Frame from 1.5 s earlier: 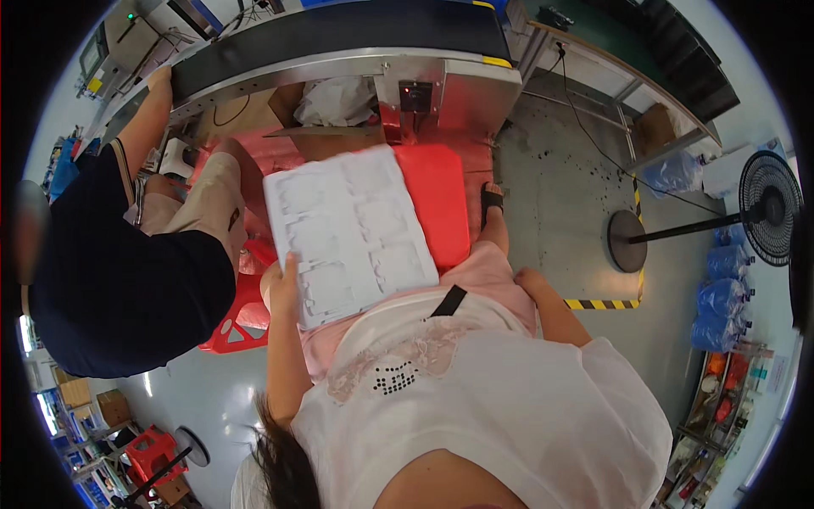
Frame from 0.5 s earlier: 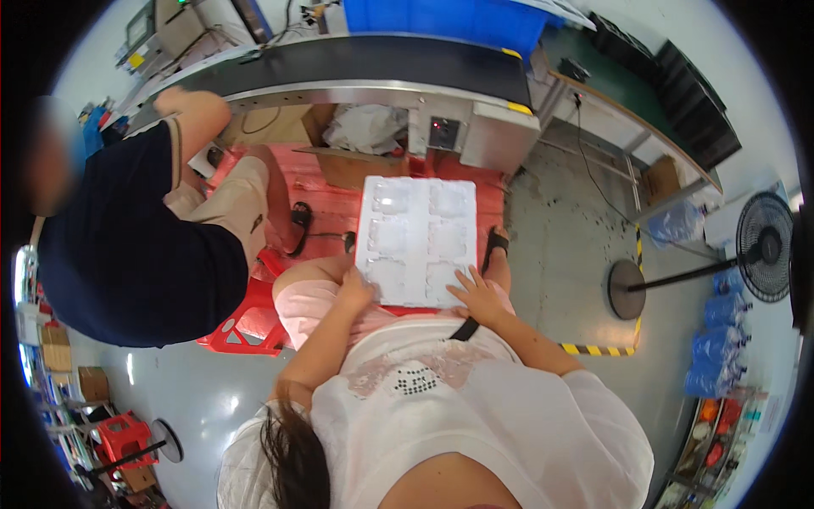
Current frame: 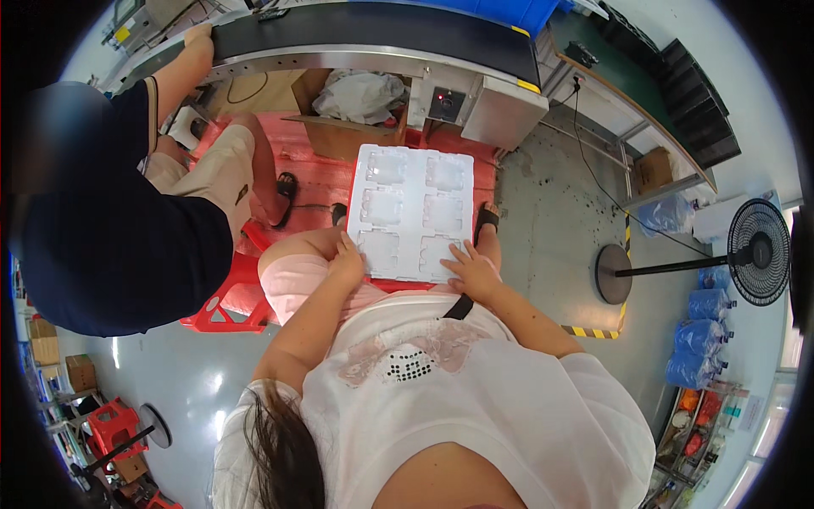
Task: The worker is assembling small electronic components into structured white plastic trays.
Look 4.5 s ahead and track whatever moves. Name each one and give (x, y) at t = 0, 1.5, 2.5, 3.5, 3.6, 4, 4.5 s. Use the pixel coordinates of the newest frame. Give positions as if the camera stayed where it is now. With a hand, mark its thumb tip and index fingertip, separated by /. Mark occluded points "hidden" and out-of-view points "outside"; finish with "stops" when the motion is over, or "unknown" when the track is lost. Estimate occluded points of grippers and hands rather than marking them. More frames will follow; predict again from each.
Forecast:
black L-shaped battery: hidden outside (472, 39) (443, 173) (451, 171) (450, 168) (454, 163)
black L-shaped battery: hidden (286, 1) hidden (393, 169) stops
left hand: (363, 256)/(340, 232) (337, 148)/(336, 139) (330, 10)/(351, 3) (390, 164)/(388, 154) (387, 170)/(388, 154) (389, 180)/(395, 162) (383, 185)/(401, 172)
right hand: (453, 282)/(443, 262) (458, 43)/(458, 42) (464, 50)/(469, 45) (442, 189)/(447, 167) (438, 204)/(442, 181) (440, 196)/(440, 176) (450, 187)/(448, 173)

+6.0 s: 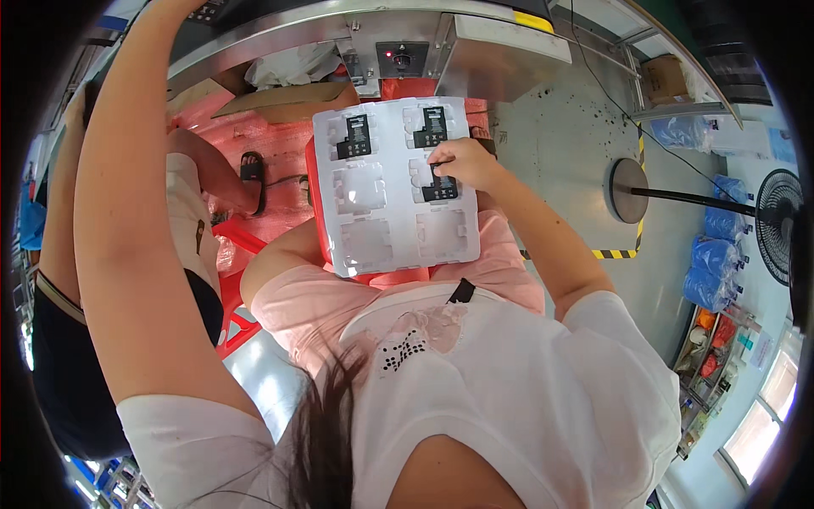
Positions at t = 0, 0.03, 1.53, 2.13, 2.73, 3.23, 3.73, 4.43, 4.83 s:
white six-pocket plastic tray: hidden hidden hidden (129, 97) (129, 97) (129, 97) (129, 97) (129, 97) (276, 93)
black L-shaped battery: (209, 10) (203, 12) (361, 182) stops
black L-shaped battery: hidden hidden hidden outside (419, 65) (438, 237) (429, 238) (437, 224) (435, 226)
black L-shaped battery: hidden hidden hidden outside (247, 44) (316, 110) (369, 230) (361, 230) (361, 230)
left hand: outside outside (352, 205)/(362, 187) (252, 62)/(256, 41) outside (306, 74)/(299, 51) (366, 218)/(357, 198) (241, 123)/(283, 105) (210, 156)/(226, 132)
right hand: (435, 172)/(425, 159) (436, 173)/(426, 162) (441, 122)/(436, 101) outside (422, 67)/(413, 41) (442, 233)/(438, 216) (440, 236)/(430, 211) (444, 257)/(427, 241) (442, 257)/(425, 245)

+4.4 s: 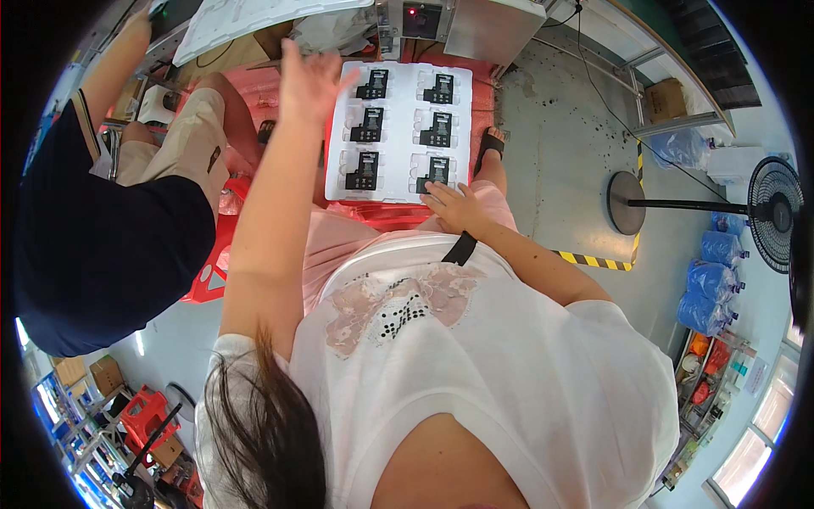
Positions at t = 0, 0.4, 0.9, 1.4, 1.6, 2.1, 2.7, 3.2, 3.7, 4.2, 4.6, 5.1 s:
white six-pocket plastic tray: (261, 15) (324, 16) (350, 169) (398, 144) (398, 136) (388, 152) (392, 146) stops
black L-shaped battery: hidden hidden hidden outside outside outside outside outside outside (425, 105) (425, 97) (422, 89)
black L-shaped battery: hidden hidden hidden outside outside outside outside outside outside (348, 22) (360, 95) (356, 96)
left hand: (288, 44)/(319, 49) (255, 65)/(272, 54) (271, 168)/(281, 166) (331, 142)/(326, 140) (331, 143)/(326, 141) (324, 173)/(315, 167) (302, 121)/(301, 119) outside outside (356, 38)/(356, 24) (354, 110)/(351, 90) (348, 123)/(356, 110)
right hand: (439, 216)/(424, 197) (437, 215)/(421, 200) (435, 156)/(426, 173) (464, 168)/(476, 167) (458, 166)/(467, 175) (446, 181)/(453, 185) outside outside outside (426, 103)/(419, 91) (417, 131)/(413, 106) (423, 107)/(418, 96)

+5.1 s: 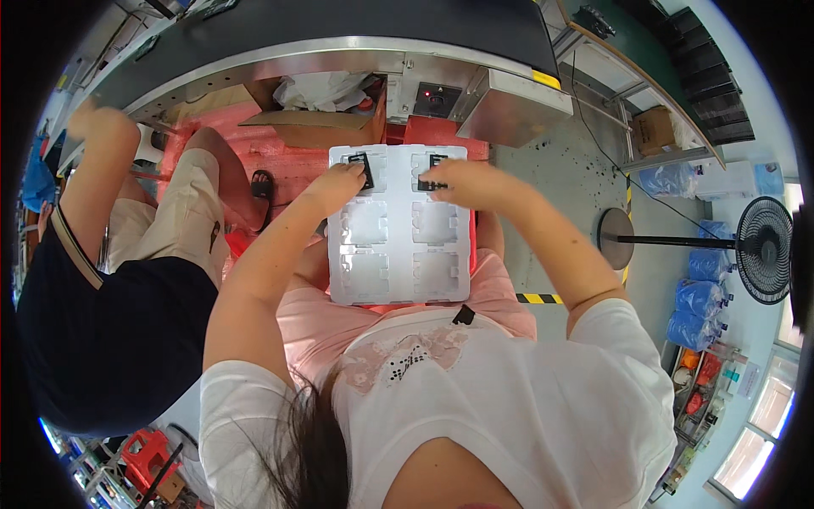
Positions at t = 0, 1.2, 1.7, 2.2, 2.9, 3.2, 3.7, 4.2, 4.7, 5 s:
black L-shaped battery: hidden (495, 0) (444, 223) (433, 216) stops
black L-shaped battery: (219, 6) hidden hidden (364, 156) (364, 218) stops
black L-shaped battery: (146, 47) (146, 47) hidden hidden hidden hidden hidden (464, 235) (433, 267) (435, 259)
black L-shaped battery: hidden (171, 21) (171, 21) (171, 21) hidden hidden hidden hidden (372, 266) (374, 262)
left hand: (352, 194)/(359, 179) (368, 21)/(373, 12) outside (370, 144)/(370, 121) (362, 234)/(358, 215) (369, 225)/(363, 202) outside (359, 26)/(360, 8) (375, 259)/(370, 242) (374, 280)/(378, 256)
right hand: (435, 193)/(428, 176) (514, 11)/(515, 6) (445, 223)/(439, 211) (428, 258)/(431, 230) (477, 117)/(477, 93) outside outside (468, 242)/(466, 230) (436, 263)/(432, 241) (444, 290)/(433, 269)

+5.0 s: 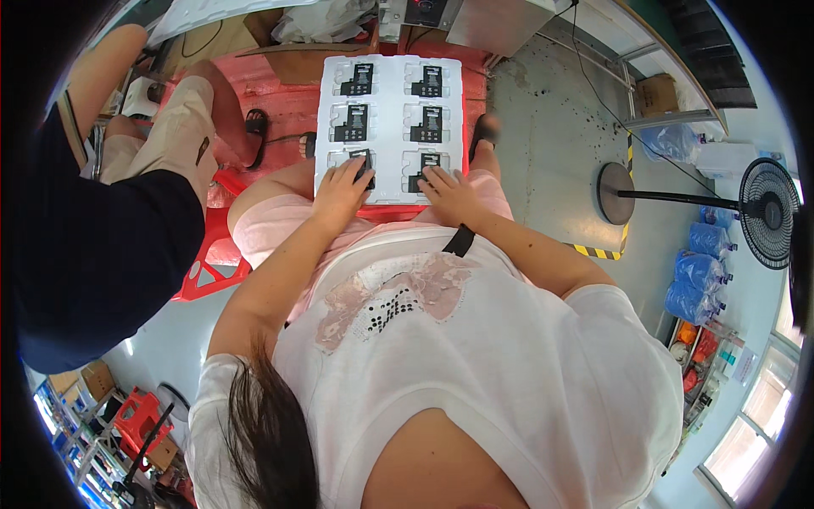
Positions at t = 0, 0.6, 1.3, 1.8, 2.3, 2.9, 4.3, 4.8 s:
white six-pocket plastic tray: (223, 9) (223, 9) outside outside outside (380, 142) (390, 127) (390, 127)
black L-shaped battery: hidden hidden hidden hidden hidden outside (499, 18) (421, 84)
black L-shaped battery: hidden hidden hidden hidden hidden outside hidden (350, 35)
left hand: (361, 190)/(366, 163) (354, 186)/(361, 164) (358, 183)/(364, 153) (359, 181)/(326, 149) (367, 158)/(354, 131) (307, 137)/(317, 125) outside (353, 25)/(355, 21)
right hand: (435, 204)/(423, 182) (436, 199)/(426, 181) (491, 21)/outside (524, 43)/(520, 17) (571, 74)/(581, 42) (425, 191)/(417, 162) (516, 29)/(509, 15) (428, 87)/(429, 63)

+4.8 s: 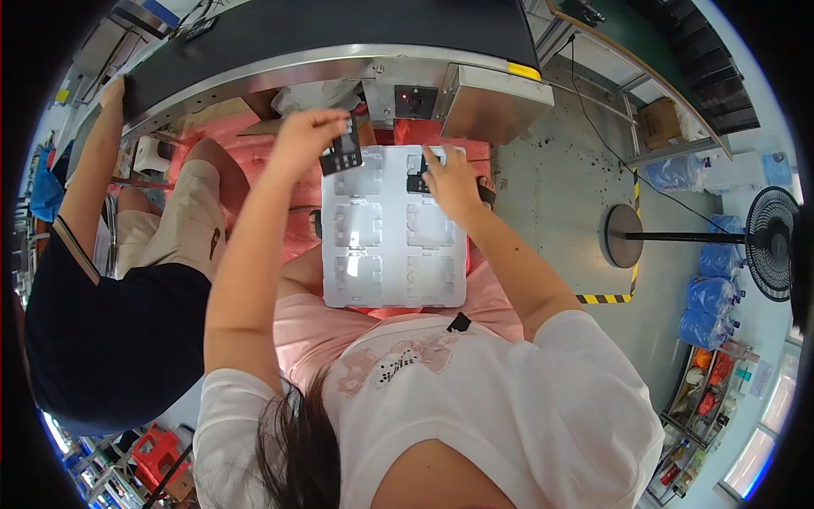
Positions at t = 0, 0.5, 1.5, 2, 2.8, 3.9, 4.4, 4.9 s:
black L-shaped battery: (341, 148) (368, 172) (359, 176) stops
black L-shaped battery: (200, 28) (200, 28) (492, 1) (430, 222) stops
black L-shaped battery: hidden (140, 70) (256, 59) (331, 67) (363, 223) stops
black L-shaped battery: hidden hidden (184, 39) hidden hidden outside (473, 117) (431, 271)
black L-shaped battery: hidden hidden hidden hidden hidden outside (311, 89) (339, 187)
left hand: (344, 126)/(346, 117) (369, 185)/(368, 160) outside (337, 39)/(345, 24) (355, 226)/(337, 201) (334, 244)/(318, 234) outside unknown
right hand: (428, 176)/(428, 150) (419, 197)/(408, 168) outside (428, 219)/(427, 198) (451, 249)/(455, 225) outside (481, 119)/(484, 103) (432, 269)/(430, 256)

